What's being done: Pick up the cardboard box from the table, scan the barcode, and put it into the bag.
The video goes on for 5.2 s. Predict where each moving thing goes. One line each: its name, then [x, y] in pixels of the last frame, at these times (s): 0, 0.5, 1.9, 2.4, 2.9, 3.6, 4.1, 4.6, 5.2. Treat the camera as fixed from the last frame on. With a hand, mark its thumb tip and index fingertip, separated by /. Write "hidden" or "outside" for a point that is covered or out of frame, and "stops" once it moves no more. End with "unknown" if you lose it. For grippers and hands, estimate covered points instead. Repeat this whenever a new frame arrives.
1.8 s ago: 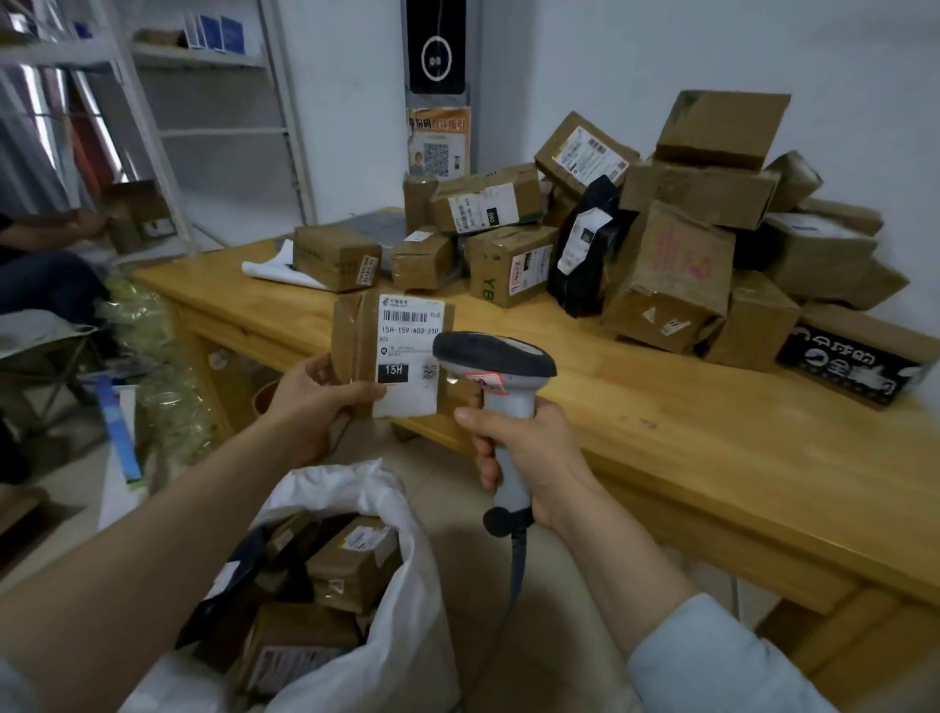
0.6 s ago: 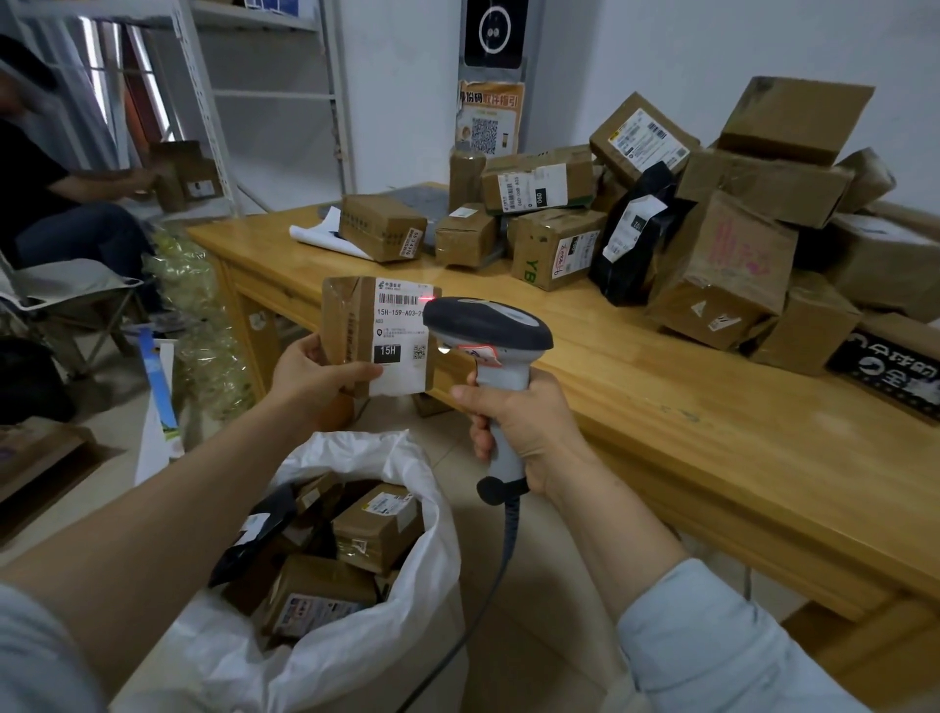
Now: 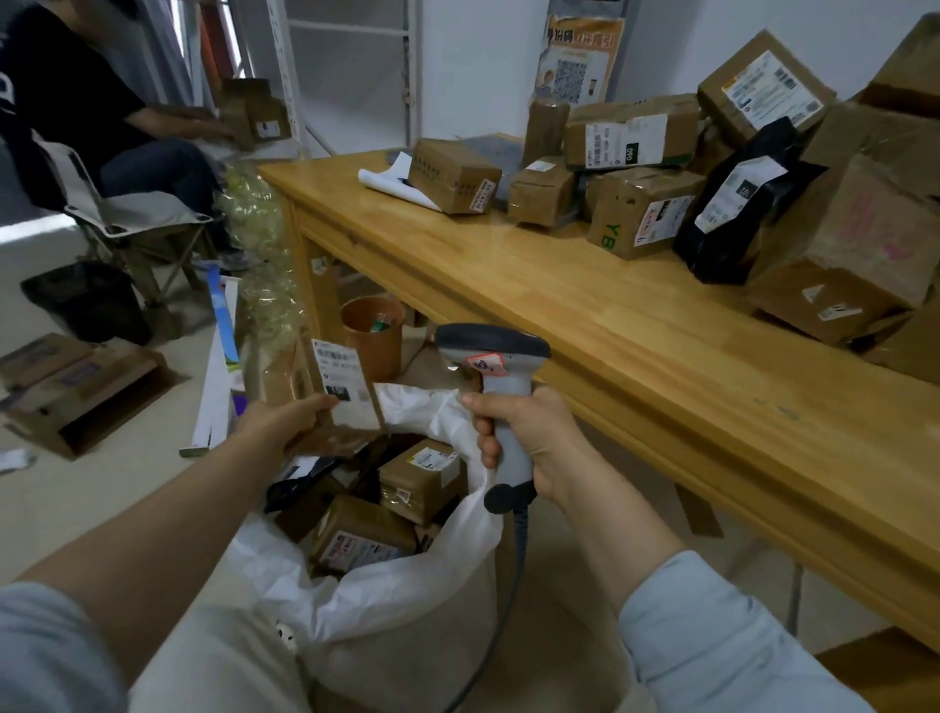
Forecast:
gray handheld barcode scanner: [502, 400] [505, 393] outside [931, 386] [865, 387] [832, 354] [795, 367] [745, 348] [647, 309]
small cardboard box with white 15H label: [323, 388] [302, 525] stops
cardboard box with pink print and blue-white label: [849, 253] [849, 253] [848, 262] [716, 318] [698, 320] [647, 299] [611, 293] [559, 217] [477, 185]
left hand: [337, 401]/[300, 408] [357, 399]/[337, 408] [859, 262]/[811, 272] [731, 275]/[682, 325] [847, 320]/[713, 250] [713, 240]/[669, 269] [739, 263]/[651, 234] [571, 213]/[540, 216] [475, 196]/[408, 177]
right hand: [456, 400]/[471, 406] [462, 389]/[477, 391] outside [868, 359]/[878, 368] [820, 358]/[827, 368] [786, 323]/[789, 327] [753, 335]/[757, 338] [712, 299]/[704, 329] [577, 310]/[602, 316]

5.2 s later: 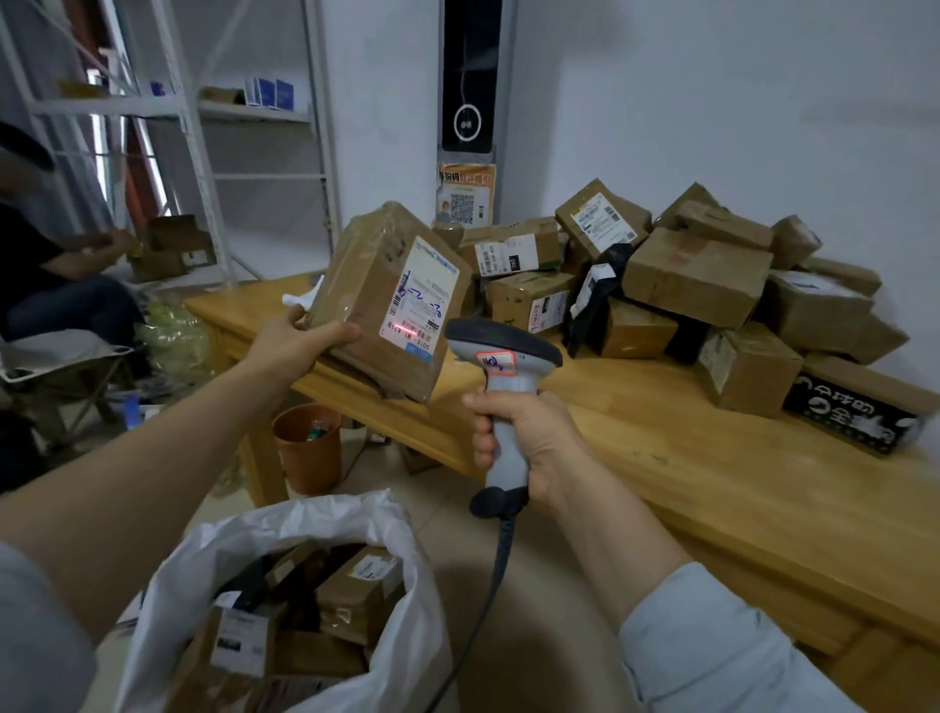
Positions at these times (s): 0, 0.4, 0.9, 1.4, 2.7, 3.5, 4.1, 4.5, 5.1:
gray handheld barcode scanner: [507, 397] [493, 399] [473, 400] [436, 413] [449, 438] [456, 321] [450, 324] [471, 334] [553, 388]
cardboard box with pink print and blue-white label: [388, 301] [382, 303] [359, 302] [320, 317] [290, 590] stops
small cardboard box with 55-3-4316 sticker: hidden hidden hidden hidden hidden [370, 294] [366, 290] [385, 300] [490, 398]
left hand: [368, 326]/[317, 311] [346, 330]/[301, 311] [322, 336]/[257, 311] [267, 360]/[226, 353] [325, 443]/[321, 432] [391, 311]/[370, 278] [372, 318]/[374, 264] [391, 337]/[346, 265] [484, 451]/[461, 337]
right hand: [457, 404]/[474, 407] [442, 406]/[460, 408] [422, 403]/[442, 408] [387, 416]/[403, 423] [414, 438]/[424, 439] [428, 323]/[436, 324] [424, 324]/[430, 323] [439, 338]/[441, 331] [519, 376]/[524, 372]

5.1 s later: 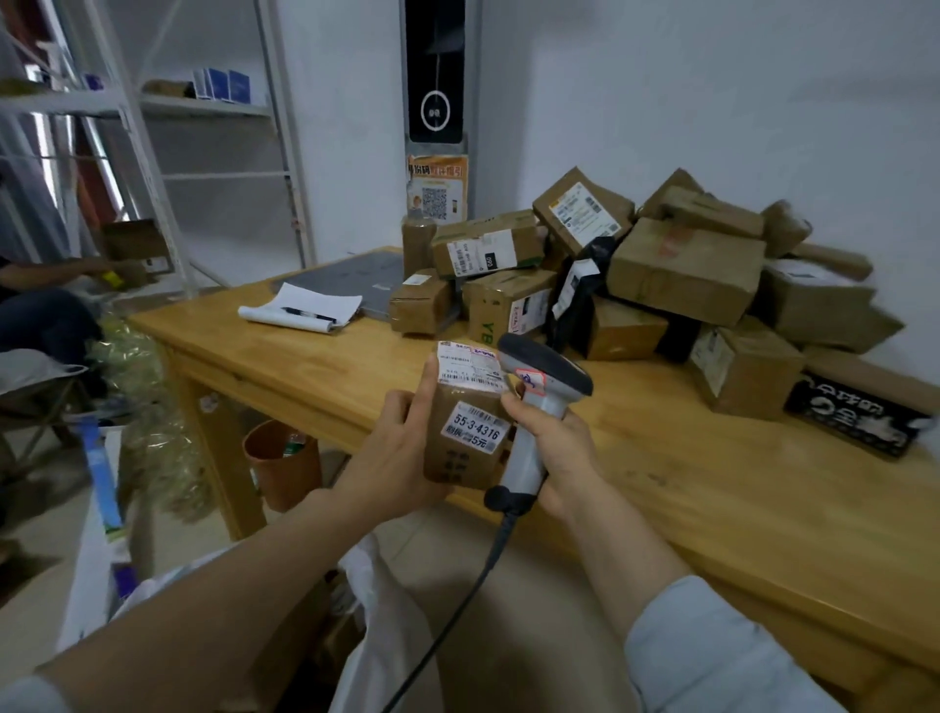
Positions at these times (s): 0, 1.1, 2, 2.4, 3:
gray handheld barcode scanner: [536, 412] [567, 434] [544, 420] [521, 420] [452, 518]
small cardboard box with 55-3-4316 sticker: [468, 415] [436, 332] [419, 323] [399, 328] [275, 415]
left hand: [460, 486]/[426, 357] [438, 403]/[435, 277] [413, 401]/[401, 281] [395, 400]/[379, 285] [303, 473]/[188, 407]
right hand: [496, 400]/[501, 394] [514, 430]/[535, 449] [490, 422]/[513, 444] [468, 425]/[491, 443] [405, 543]/[411, 535]

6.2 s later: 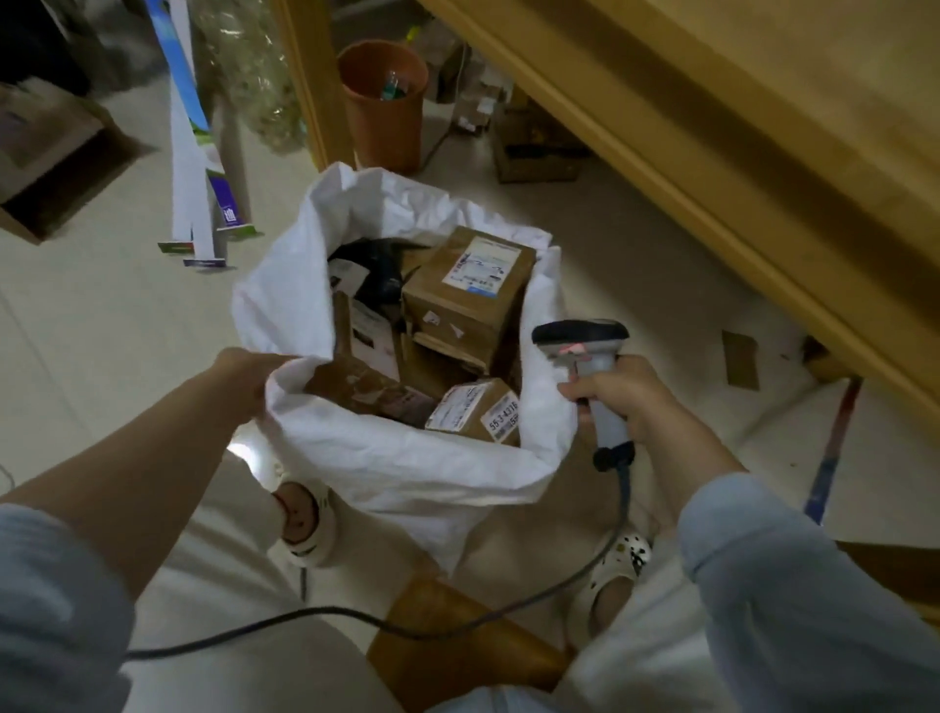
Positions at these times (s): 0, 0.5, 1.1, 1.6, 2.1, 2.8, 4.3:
gray handheld barcode scanner: [595, 376] [549, 290] [552, 255] [534, 338] [520, 263] [536, 286] [842, 367]
large white woven sack: [408, 360] [392, 339] [378, 361] [358, 414] [341, 354] [359, 356] [387, 664]
right hand: [563, 388]/[572, 377] [517, 299]/[519, 297] [519, 269]/[538, 252] [505, 346]/[522, 336] [494, 277]/[522, 245] [512, 301]/[539, 283] [773, 328]/[771, 359]

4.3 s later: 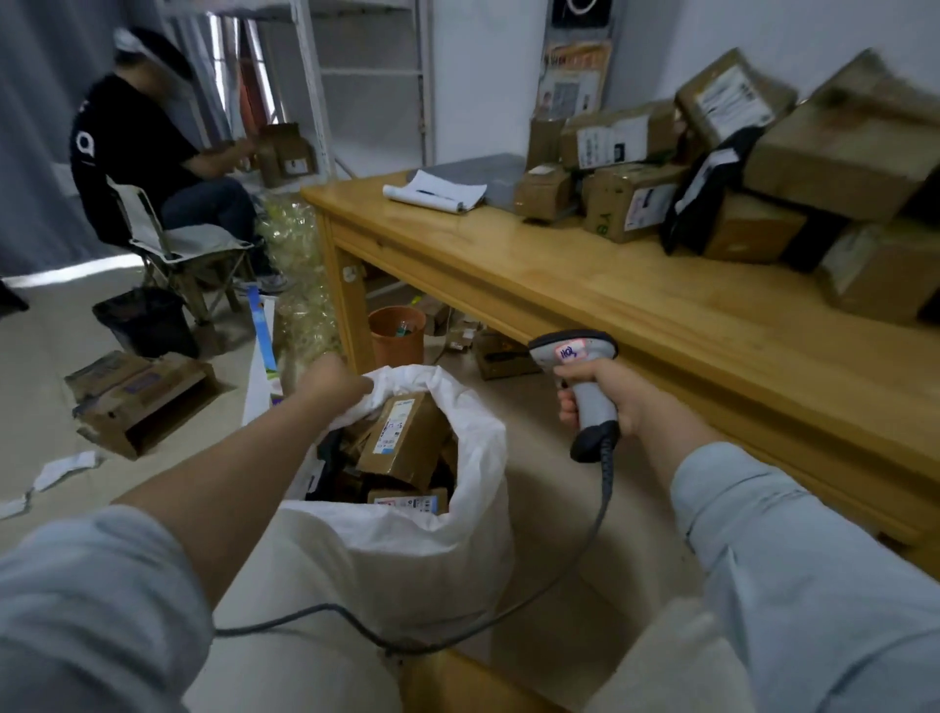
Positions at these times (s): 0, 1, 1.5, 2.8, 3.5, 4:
gray handheld barcode scanner: [585, 384] outside outside [905, 287] [769, 240] [753, 235]
wide flat cardboard box with red mark: [844, 162] [844, 162] [859, 152] [712, 191] [590, 207] [576, 212]
large white woven sack: [399, 485] hidden hidden [474, 342] stops
left hand: [373, 379]/[360, 374] [871, 226]/[845, 207] [845, 207]/[911, 120] [680, 171]/[667, 162] [658, 88]/[633, 102] [639, 97]/[617, 108]
right hand: [554, 373]/[557, 385] outside outside [840, 261]/[840, 278] [719, 269]/[743, 257] [700, 266]/[727, 252]

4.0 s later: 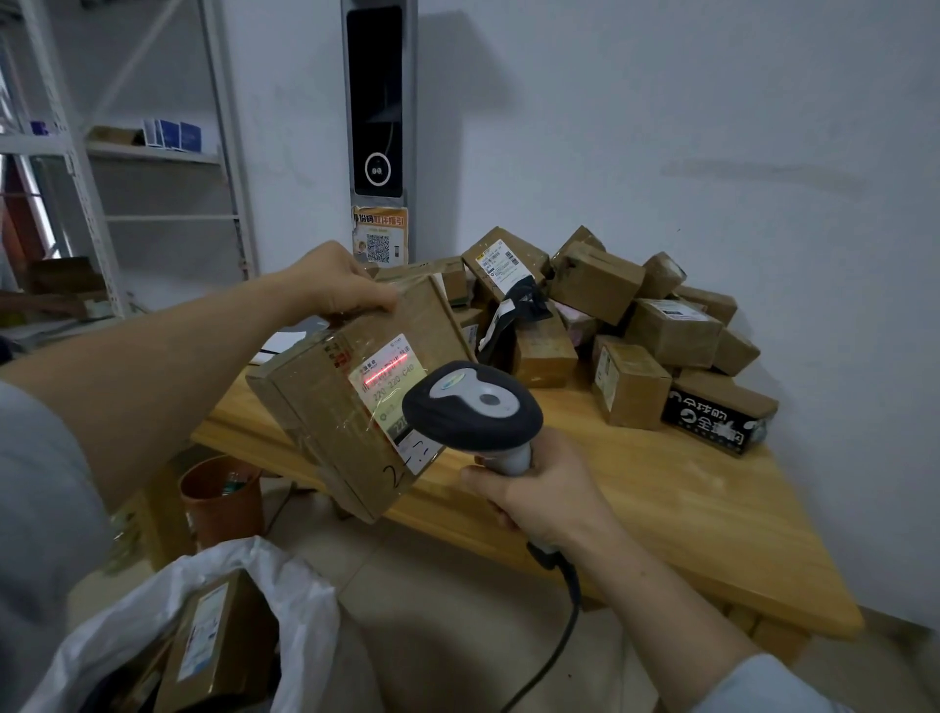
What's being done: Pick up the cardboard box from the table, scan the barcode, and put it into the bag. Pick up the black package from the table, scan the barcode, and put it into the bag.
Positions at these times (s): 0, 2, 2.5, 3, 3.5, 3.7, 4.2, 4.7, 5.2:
gray handheld barcode scanner: [493, 437] [362, 568] [512, 424] [583, 369] [603, 381] [610, 399] [607, 474] [580, 467] [545, 434]
wide flat cardboard box with red mark: [364, 394] [200, 707] hidden hidden hidden hidden hidden hidden hidden
black plastic package with white label: [510, 316] [510, 316] [510, 316] [518, 309] [483, 327] [501, 381] [503, 459] [496, 461] [494, 483]
left hand: [395, 303]/[380, 310] [253, 578]/[258, 563] [422, 393]/[420, 376] [507, 334]/[493, 329] [480, 288]/[482, 279] [508, 374]/[519, 368] [477, 453]/[486, 435] [449, 489]/[462, 467] [422, 471]/[447, 468]
right hand: [459, 468]/[475, 455] [326, 572]/[334, 579] [485, 400]/[480, 419] [558, 351]/[554, 363] [572, 363]/[565, 375] [580, 382]/[568, 395] [565, 457]/[569, 472] [540, 466]/[549, 471] [520, 456]/[537, 462]

